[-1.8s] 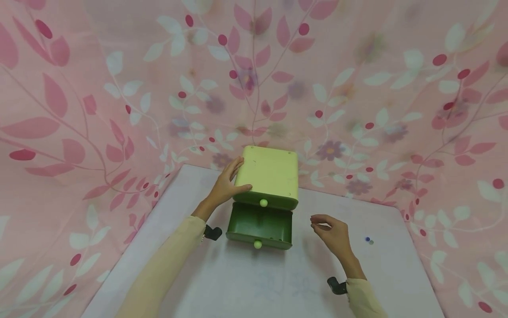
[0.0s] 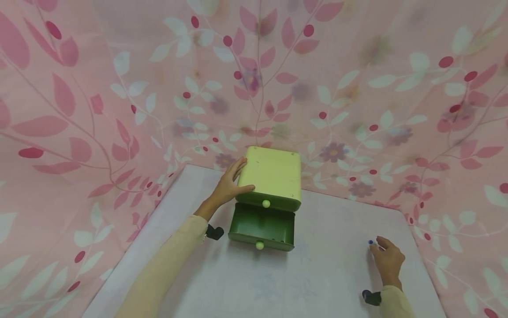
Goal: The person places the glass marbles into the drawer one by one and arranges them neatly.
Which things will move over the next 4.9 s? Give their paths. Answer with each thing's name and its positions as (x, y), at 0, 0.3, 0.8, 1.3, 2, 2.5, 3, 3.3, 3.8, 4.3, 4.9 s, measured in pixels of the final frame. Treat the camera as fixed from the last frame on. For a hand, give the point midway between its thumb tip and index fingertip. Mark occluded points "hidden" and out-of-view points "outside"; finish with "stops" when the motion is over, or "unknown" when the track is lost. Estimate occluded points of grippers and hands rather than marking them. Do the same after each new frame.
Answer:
green glass marble: hidden hidden hidden hidden hidden hidden (347, 221) (334, 219) (318, 217) (304, 216) (289, 219)
right hand: (376, 243) (376, 245) (376, 245) (377, 245) (380, 244) (369, 229) (347, 221) (333, 218) (317, 217) (304, 218) (288, 221)

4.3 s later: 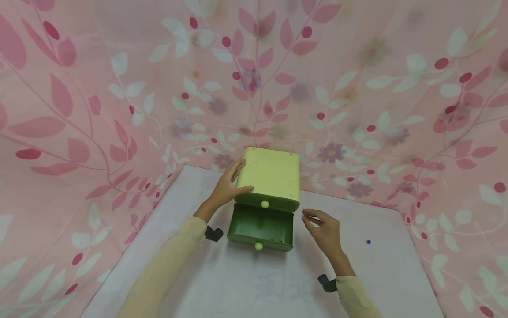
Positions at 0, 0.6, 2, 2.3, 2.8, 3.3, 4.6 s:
green glass marble: (303, 216) (288, 219) (269, 227) (266, 231) (265, 235) (264, 236) hidden
right hand: (303, 218) (287, 221) (267, 230) (266, 232) (264, 234) (264, 236) (266, 231)

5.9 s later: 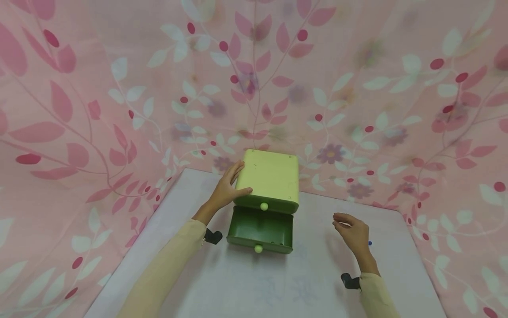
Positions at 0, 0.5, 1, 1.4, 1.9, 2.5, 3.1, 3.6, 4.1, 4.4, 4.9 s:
blue glass marble: (370, 243) (370, 243) (370, 243) (370, 243) (371, 243) (363, 240) (338, 228) (317, 223) (294, 224) (283, 226) (273, 229)
right hand: (333, 221) (357, 229) (368, 238) (369, 243) (372, 244) (365, 241) (338, 229) (315, 223) (293, 227) (281, 229) (272, 232)

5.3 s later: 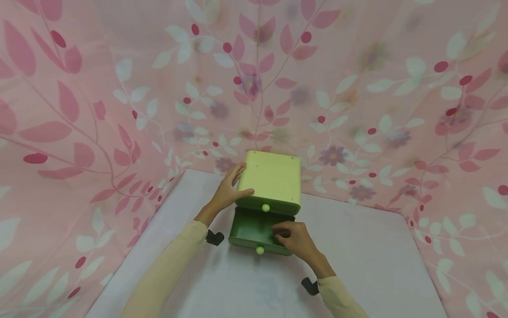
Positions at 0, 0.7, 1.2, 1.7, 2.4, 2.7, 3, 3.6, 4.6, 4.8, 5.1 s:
right hand: (272, 235) (272, 238) (273, 241) (273, 240) (271, 236) (271, 239) (267, 248) (252, 265) (253, 257) stops

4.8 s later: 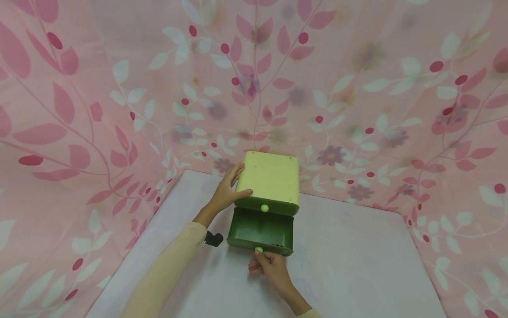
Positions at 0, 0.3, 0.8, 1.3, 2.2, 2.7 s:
green drawer with round knob: (260, 233) (261, 231) (262, 227) (263, 221) (263, 217) (264, 216)
right hand: (252, 257) (253, 254) (253, 249) (254, 239) (256, 228) (257, 225)

